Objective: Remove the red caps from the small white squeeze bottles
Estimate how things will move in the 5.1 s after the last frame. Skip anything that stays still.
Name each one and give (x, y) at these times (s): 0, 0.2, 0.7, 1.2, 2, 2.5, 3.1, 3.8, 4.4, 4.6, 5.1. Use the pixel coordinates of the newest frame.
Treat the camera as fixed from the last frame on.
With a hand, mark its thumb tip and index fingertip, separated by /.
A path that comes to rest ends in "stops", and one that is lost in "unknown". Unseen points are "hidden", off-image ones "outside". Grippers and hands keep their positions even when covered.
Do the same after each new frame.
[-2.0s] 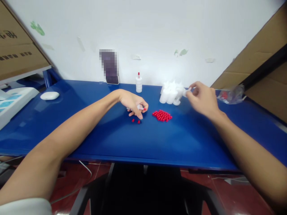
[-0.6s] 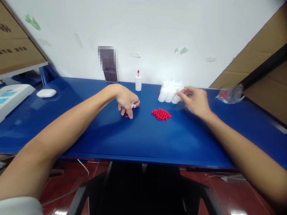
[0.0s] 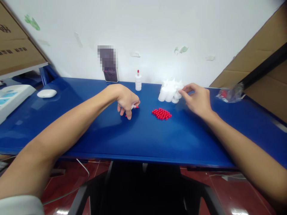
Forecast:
white bottle nozzle top: (134, 106) (134, 107) (137, 104) (141, 97) (152, 102) (152, 102) (152, 103) (150, 101) (151, 104) (151, 103) (150, 99)
small red cap: (137, 107) (137, 108) (141, 104) (146, 96) (157, 100) (156, 100) (156, 101) (154, 99) (155, 102) (155, 101) (154, 96)
left hand: (131, 121)/(134, 114) (129, 122)/(133, 115) (134, 116)/(138, 112) (141, 106)/(143, 106) (158, 102)/(161, 102) (155, 103)/(158, 102) (154, 103)/(159, 105) (157, 108)/(157, 108) (152, 108)/(157, 110) (155, 109)/(156, 110) (155, 104)/(157, 105)
right hand: (179, 91)/(182, 92) (179, 91)/(181, 92) (177, 91)/(180, 91) (178, 95)/(176, 97) (162, 100)/(162, 103) (165, 104)/(163, 106) (164, 106)/(160, 106) (167, 106)/(165, 107) (165, 103)/(162, 103) (164, 104)/(160, 104) (161, 105)/(157, 106)

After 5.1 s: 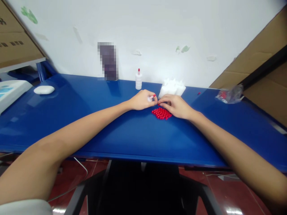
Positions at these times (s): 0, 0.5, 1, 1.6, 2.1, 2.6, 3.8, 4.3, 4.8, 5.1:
white bottle nozzle top: (150, 99) (150, 100) (151, 103) (151, 102) (154, 105) (154, 105) (152, 100) stops
small red cap: (154, 96) (155, 97) (156, 101) (156, 100) (158, 104) (159, 104) (174, 109) (171, 114) hidden hidden
left hand: (155, 103)/(157, 104) (156, 104)/(157, 105) (152, 107)/(157, 109) (154, 104)/(158, 105) (159, 106)/(161, 99) (160, 106)/(157, 102) (156, 100)/(158, 99) (156, 101)/(157, 101) stops
right hand: (161, 104)/(156, 105) (168, 107)/(157, 105) (181, 100)/(174, 103) (184, 97)/(178, 100) (158, 108)/(159, 105) (158, 106)/(161, 108) (175, 111)/(180, 114) (175, 116)/(178, 117) (174, 117)/(173, 115) (174, 116)/(172, 115)

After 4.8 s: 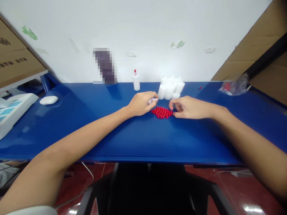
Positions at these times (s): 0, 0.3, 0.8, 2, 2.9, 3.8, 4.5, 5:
white bottle nozzle top: (152, 100) (152, 101) (152, 101) (152, 102) (152, 101) (155, 105) (187, 83) (179, 87)
left hand: (156, 101)/(157, 101) (156, 101)/(157, 101) (156, 101)/(157, 101) (156, 101)/(156, 103) (156, 101)/(156, 103) (161, 109)/(160, 101) (155, 98)/(150, 104) (152, 97)/(152, 101)
right hand: (176, 115)/(174, 113) (175, 114)/(174, 113) (173, 108)/(176, 110) (175, 115)/(179, 115) (174, 115)/(176, 114) (158, 110)/(161, 111) (191, 83)/(188, 83) (182, 89)/(180, 89)

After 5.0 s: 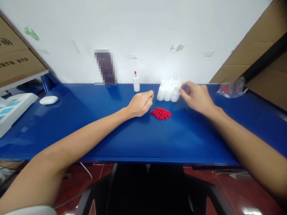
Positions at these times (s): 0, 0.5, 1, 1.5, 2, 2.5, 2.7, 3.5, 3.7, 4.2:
white bottle nozzle top: hidden (155, 104) (153, 103) (151, 102) (152, 103) (152, 103) (152, 103) (157, 105) (157, 105) (182, 88)
small red cap: hidden (160, 104) (162, 103) (168, 109) (173, 114) (171, 115) (172, 114) hidden hidden hidden
left hand: (152, 98)/(151, 103) (160, 106)/(159, 104) (161, 110)/(156, 108) (156, 101)/(157, 102) (156, 102)/(156, 105) (156, 103)/(156, 105) (156, 102)/(156, 105) (156, 108)/(163, 101) (157, 108)/(164, 101) (154, 101)/(155, 105)
right hand: (181, 91)/(179, 91) (168, 99)/(176, 107) (159, 108)/(166, 112) (171, 108)/(176, 111) (176, 116)/(181, 117) (176, 117)/(178, 118) (177, 117)/(177, 119) (160, 106)/(162, 110) (162, 103)/(164, 109) (186, 86)/(186, 90)

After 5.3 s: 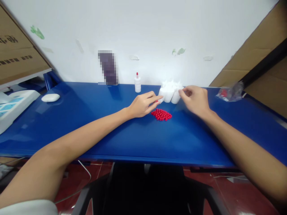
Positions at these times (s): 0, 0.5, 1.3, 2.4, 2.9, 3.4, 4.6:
white bottle nozzle top: (161, 100) (165, 101) (165, 103) (160, 98) (165, 96) hidden hidden
left hand: (158, 103)/(163, 98) (158, 105)/(166, 100) (160, 105)/(159, 105) (161, 104)/(158, 109) (164, 97)/(158, 109) (152, 91)/(149, 105) (156, 101)/(147, 107)
right hand: (180, 91)/(181, 96) (164, 104)/(167, 99) (164, 108)/(161, 102) (162, 106)/(156, 104) (173, 94)/(166, 92) unknown

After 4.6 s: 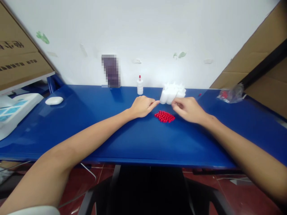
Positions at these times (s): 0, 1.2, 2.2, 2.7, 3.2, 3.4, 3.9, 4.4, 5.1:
small white squeeze bottle with red cap: (140, 86) (140, 86) (140, 86) (140, 86) (140, 86) (140, 86) (141, 85) (146, 89) (157, 104)
small red cap: hidden (154, 110) (155, 115) stops
left hand: (159, 103)/(150, 109) (157, 110)/(152, 110) (157, 111)/(155, 111) (155, 108)/(155, 111) (158, 108)/(157, 111) (156, 102)/(156, 104) (143, 88)/(138, 78) (149, 89)/(149, 86) (159, 107)/(160, 102)
right hand: (175, 106)/(175, 109) (173, 108)/(162, 100) (172, 108)/(164, 105) (171, 109)/(164, 106) (171, 108)/(163, 101) (171, 108)/(162, 100) (171, 107)/(163, 96) (170, 108)/(163, 98) (164, 107)/(163, 105)

